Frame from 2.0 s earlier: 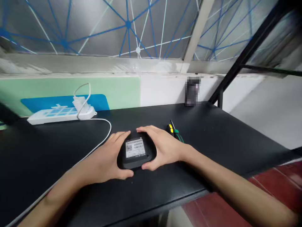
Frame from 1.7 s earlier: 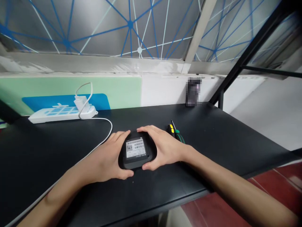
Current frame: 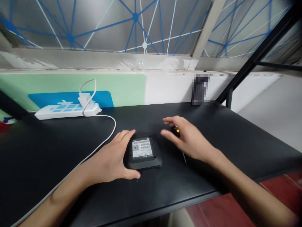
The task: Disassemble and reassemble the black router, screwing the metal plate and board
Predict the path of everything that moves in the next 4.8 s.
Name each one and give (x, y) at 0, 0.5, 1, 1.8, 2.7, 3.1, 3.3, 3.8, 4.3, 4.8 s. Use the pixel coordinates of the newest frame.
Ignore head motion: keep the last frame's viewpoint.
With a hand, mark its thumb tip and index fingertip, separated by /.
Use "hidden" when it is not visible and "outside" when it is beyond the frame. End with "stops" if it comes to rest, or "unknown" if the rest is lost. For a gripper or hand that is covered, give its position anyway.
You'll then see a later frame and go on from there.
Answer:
black router cover with label and metal plate: (143, 152) (143, 152) (143, 152) (139, 157) (135, 157) (143, 152) (143, 152) (142, 152) (145, 148) (152, 135)
router shell with green circuit board: hidden hidden hidden hidden hidden hidden hidden hidden (141, 166) (113, 149)
yellow and black screwdriver: (178, 134) (172, 130) (109, 135) (98, 148) (117, 134) (166, 123) (169, 137) (169, 142) stops
left hand: (137, 173)/(135, 131) (141, 177)/(136, 130) (142, 173)/(141, 130) (142, 174)/(140, 132) (141, 173)/(141, 133) (141, 174)/(135, 130) (141, 174)/(135, 130) (139, 175)/(136, 131) (136, 175)/(131, 126) (104, 163)/(110, 127)
right hand: (162, 131)/(163, 121) (161, 115)/(161, 113) (125, 122)/(124, 108) (114, 136)/(100, 132) (124, 130)/(105, 116) (154, 110)/(157, 104) (159, 126)/(159, 121) (154, 172)/(143, 130) (156, 170)/(146, 126) (161, 151)/(157, 113)

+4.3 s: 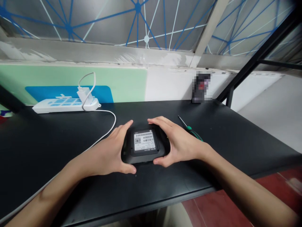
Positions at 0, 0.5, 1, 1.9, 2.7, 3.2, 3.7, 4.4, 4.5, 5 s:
black router cover with label and metal plate: (145, 144) (153, 131) (152, 131) (150, 121) (144, 120) (144, 121) (143, 117) (143, 114) (143, 115) (146, 115)
router shell with green circuit board: (141, 161) (114, 145) (115, 150) stops
left hand: (135, 170)/(132, 121) (104, 157)/(111, 122) (146, 148)/(146, 115) (157, 138)/(148, 96) (140, 133)/(136, 106) (139, 134)/(135, 108) (138, 130)/(134, 105) (138, 121)/(137, 103) (139, 125)/(135, 103) (144, 130)/(136, 107)
right hand: (156, 165)/(147, 121) (161, 147)/(158, 109) (159, 151)/(157, 108) (150, 148)/(151, 102) (150, 137)/(148, 108) (151, 135)/(150, 104) (148, 131)/(150, 102) (145, 128)/(149, 105) (146, 128)/(150, 104) (147, 127)/(154, 103)

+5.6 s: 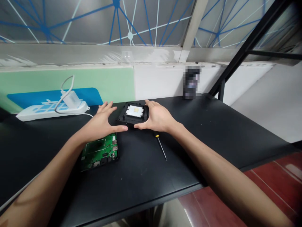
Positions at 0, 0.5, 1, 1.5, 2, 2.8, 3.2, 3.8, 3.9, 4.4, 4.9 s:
black router cover with label and metal plate: (134, 114) (135, 126) (138, 143) (143, 155) stops
yellow and black screwdriver: (158, 137) (158, 137) (158, 137) (158, 136) (158, 118) (152, 123) (151, 127) (150, 130) (151, 132) (148, 131) (148, 131)
left hand: (128, 127)/(118, 107) (130, 143)/(127, 111) (131, 161)/(131, 124) (136, 175)/(136, 134) (142, 178)/(139, 136) (141, 176)/(138, 133) (142, 177)/(140, 135) stops
right hand: (135, 127)/(145, 101) (142, 144)/(141, 106) (152, 116)/(152, 113) (151, 126)/(150, 119) (160, 107)/(162, 84) (154, 114)/(154, 92) (152, 117)/(152, 97) (156, 113)/(151, 102) (158, 114)/(151, 103) (152, 113)/(146, 104) (149, 113)/(147, 104)

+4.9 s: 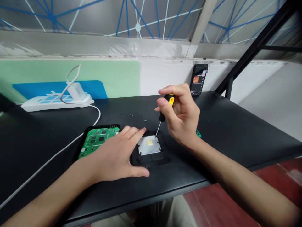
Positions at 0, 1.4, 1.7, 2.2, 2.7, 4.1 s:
right hand: (159, 101)/(158, 92) (163, 107)/(163, 94) (160, 104)/(163, 90) (160, 108)/(163, 97) (176, 104)/(167, 92) (166, 104)/(165, 96)

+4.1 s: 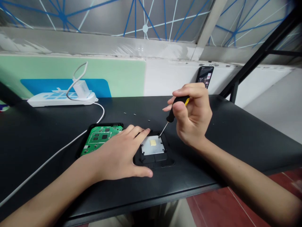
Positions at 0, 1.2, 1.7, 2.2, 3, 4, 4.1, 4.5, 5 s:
yellow and black screwdriver: (172, 115) (172, 115) (174, 111) (174, 111) (175, 103) (169, 104) stops
small black screw: hidden hidden (159, 137) (159, 137) (153, 121) (150, 125) (149, 127) (147, 127) hidden
right hand: (175, 104)/(174, 95) (173, 102)/(173, 95) (191, 97)/(180, 86) (189, 98)/(180, 85) (180, 94)/(188, 81) (172, 94)/(175, 87) (169, 95)/(173, 89) (174, 95)/(176, 85) (175, 94)/(176, 82)

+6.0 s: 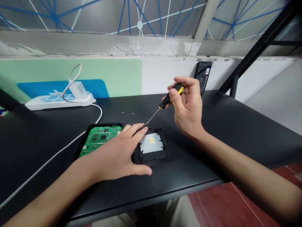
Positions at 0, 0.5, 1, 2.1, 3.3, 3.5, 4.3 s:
yellow and black screwdriver: (166, 102) (166, 101) (167, 100) (169, 115) (170, 119) (172, 119) (175, 120)
right hand: (172, 89)/(173, 80) (173, 88)/(174, 78) (176, 87)/(175, 78) (166, 104)/(171, 89) (172, 107)/(179, 100) (176, 104)/(178, 96) (187, 107)/(172, 101)

